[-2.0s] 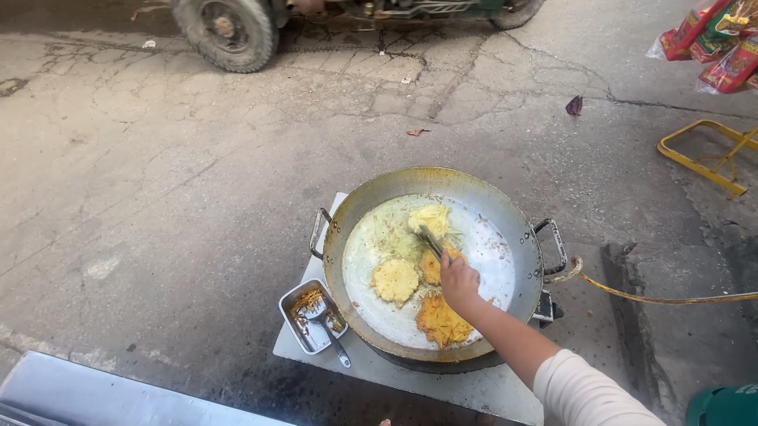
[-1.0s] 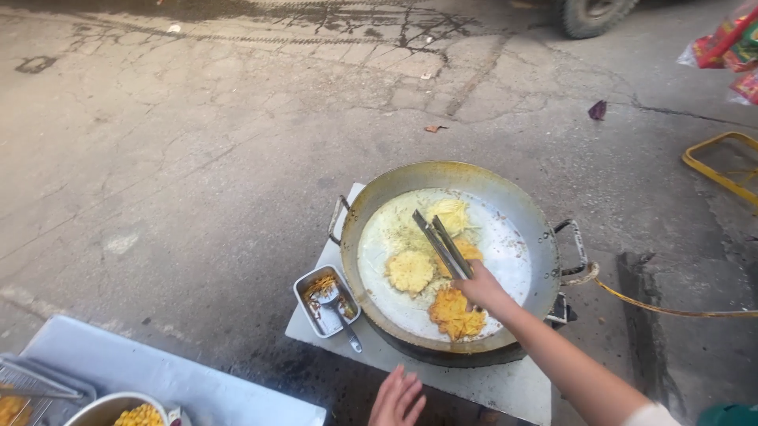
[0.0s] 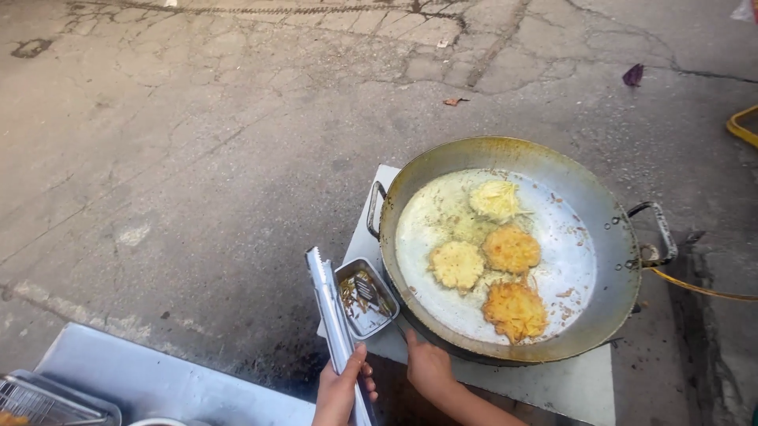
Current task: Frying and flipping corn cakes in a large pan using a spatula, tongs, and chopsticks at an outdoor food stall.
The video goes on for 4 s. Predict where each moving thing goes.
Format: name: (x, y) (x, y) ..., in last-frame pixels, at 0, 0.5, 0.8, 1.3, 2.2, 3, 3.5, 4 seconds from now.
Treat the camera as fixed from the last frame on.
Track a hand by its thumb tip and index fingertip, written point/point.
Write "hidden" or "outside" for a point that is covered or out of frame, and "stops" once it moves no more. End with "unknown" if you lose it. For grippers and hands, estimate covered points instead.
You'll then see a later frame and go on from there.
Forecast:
metal tongs: (340, 337) (434, 265) (479, 240) (459, 241) (409, 283) (406, 317) stops
slotted metal spatula: (381, 308) (587, 242) (542, 224) (531, 213) (510, 185) (587, 216) (521, 165) (571, 192)
pale shredded fritter: (495, 199) (495, 199) (495, 196) (480, 187) (462, 216) stops
left hand: (364, 344)/(360, 351) (438, 278)/(433, 282) (487, 245)/(476, 249) (467, 248)/(460, 251) (415, 288)/(413, 291) (410, 324)/(412, 327) unknown
right hand: (418, 361)/(411, 334) (627, 269)/(622, 264) (582, 247)/(572, 244) (569, 231)/(562, 229) (572, 203)/(544, 200) (637, 229)/(601, 213) (556, 165)/(524, 160) (629, 201)/(596, 194)

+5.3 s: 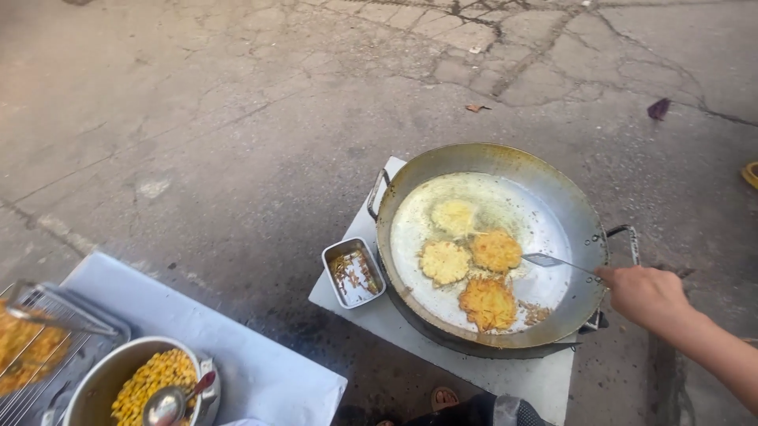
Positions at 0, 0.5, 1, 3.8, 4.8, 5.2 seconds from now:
slotted metal spatula: (561, 263) (472, 266) (459, 167) (594, 291) (512, 337) (499, 349)
small rectangular steel tray: (353, 272) (353, 272) (353, 272) (434, 385) (441, 377) (436, 370)
right hand: (633, 287)/(595, 270) (527, 300)/(513, 288) (485, 197)/(478, 188) (637, 300)/(617, 302) (539, 322)/(529, 327) (519, 321)/(517, 332)

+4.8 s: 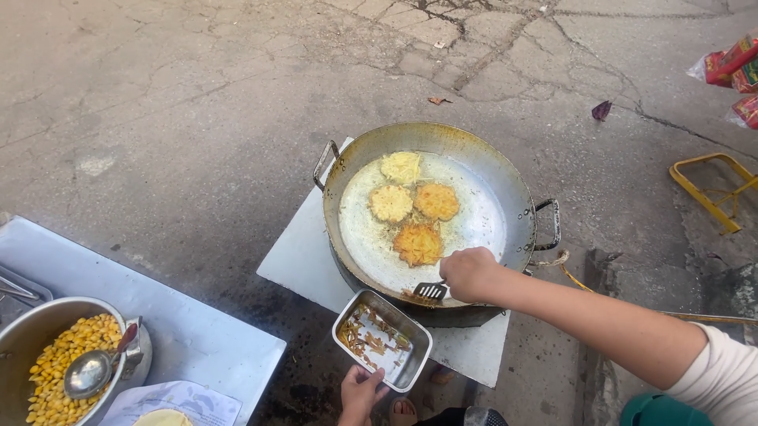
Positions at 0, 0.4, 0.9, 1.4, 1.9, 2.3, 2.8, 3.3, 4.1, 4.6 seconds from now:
slotted metal spatula: (436, 289) (410, 285) (397, 282) (395, 283) (397, 283) (355, 292) (308, 284) (307, 276) (309, 265) (309, 265)
small rectangular steel tray: (381, 341) (376, 334) (377, 336) (372, 332) (371, 335) (298, 302) (298, 264) (300, 257) stops
small patterned batter bowl: (162, 419) (162, 419) (162, 419) (162, 419) (162, 419) (162, 419) hidden hidden outside outside
left hand: (382, 368)/(370, 379) (378, 363)/(366, 375) (379, 365)/(368, 377) (375, 361)/(363, 373) (373, 365)/(362, 377) (295, 338)/(287, 345) (284, 285)/(282, 282) (296, 284)/(303, 282) outside outside
right hand: (466, 280)/(458, 286) (439, 269)/(438, 282) (421, 275)/(421, 284) (422, 270)/(424, 286) (424, 271)/(421, 281) (418, 314)/(403, 299) (331, 325)/(334, 312) (344, 337)/(338, 335) outside outside

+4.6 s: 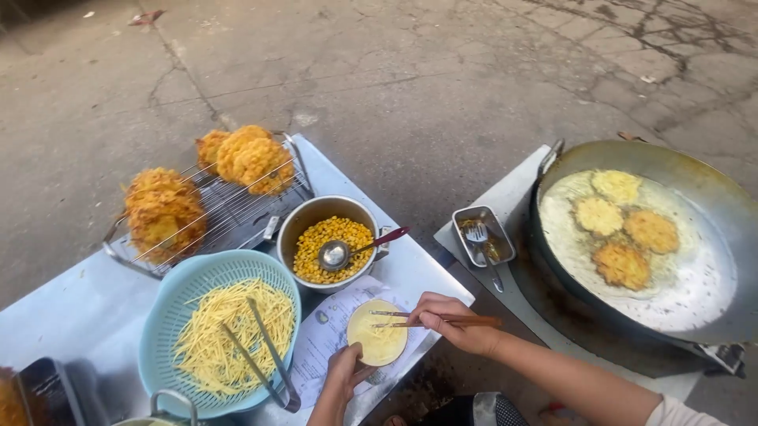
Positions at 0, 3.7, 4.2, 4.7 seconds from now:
wooden chopsticks: (435, 319) (628, 240) (702, 201) (720, 196)
small patterned batter bowl: (377, 333) hidden hidden (592, 241)
pale shredded fritter: (616, 186) (603, 204) (612, 181) (633, 191)
right hand: (422, 318)/(410, 324) (629, 255)/(623, 244) (699, 197)/(693, 194) (720, 185)/(704, 190)

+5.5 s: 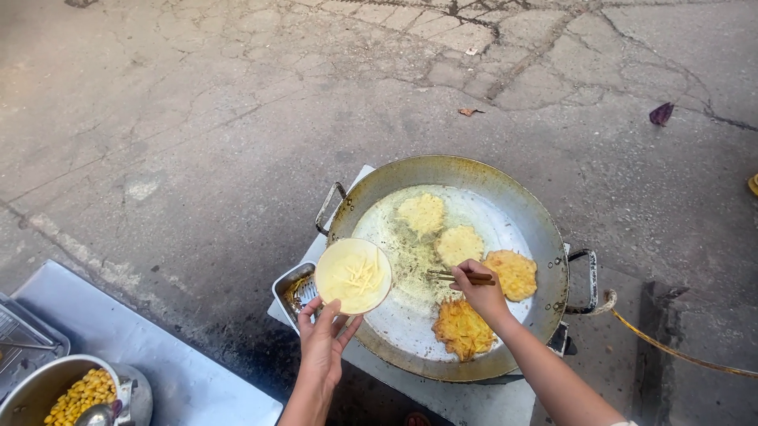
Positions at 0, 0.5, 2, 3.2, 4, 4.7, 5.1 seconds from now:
wooden chopsticks: (459, 277) (365, 264) (434, 303) (433, 295) (420, 291) (408, 289) (434, 300)
small patterned batter bowl: (353, 276) (270, 324) (375, 269) (357, 265) (352, 261) stops
left hand: (338, 302)/(321, 301) (253, 355)/(238, 357) (389, 288)/(366, 262) (363, 276)/(328, 262) (353, 270)/(317, 263) stops
right hand: (451, 269)/(454, 279) (355, 261)/(357, 265) (428, 297)/(424, 301) (427, 288)/(423, 293) (412, 286)/(411, 290) (401, 282)/(400, 288) (430, 293)/(425, 297)

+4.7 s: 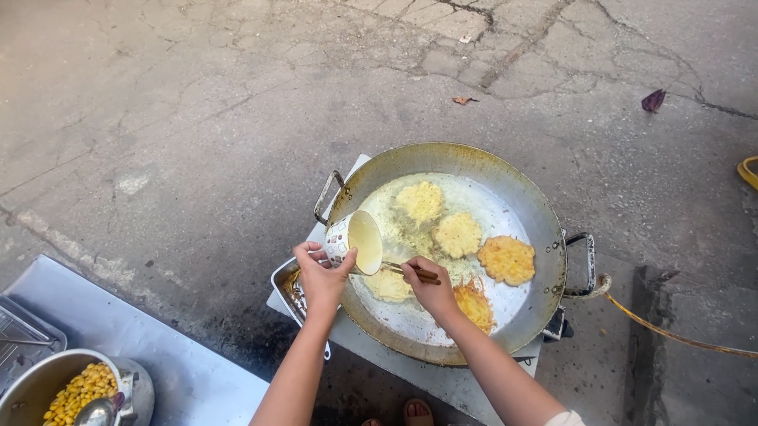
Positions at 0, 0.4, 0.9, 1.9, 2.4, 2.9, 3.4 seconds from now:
wooden chopsticks: (410, 272) (435, 283) (427, 286) (427, 289) (434, 285) (334, 368) outside
small patterned batter bowl: (353, 244) (353, 244) (351, 245) (357, 249) (343, 265) (264, 350) outside
left hand: (355, 252)/(318, 249) (352, 253)/(316, 252) (348, 253)/(313, 253) (356, 265)/(326, 262) (327, 284)/(310, 278) (241, 387)/(224, 377) outside
right hand: (403, 265)/(401, 271) (432, 276)/(426, 280) (421, 280)/(418, 286) (422, 282)/(418, 286) (427, 284)/(417, 279) (308, 384)/(310, 386) outside

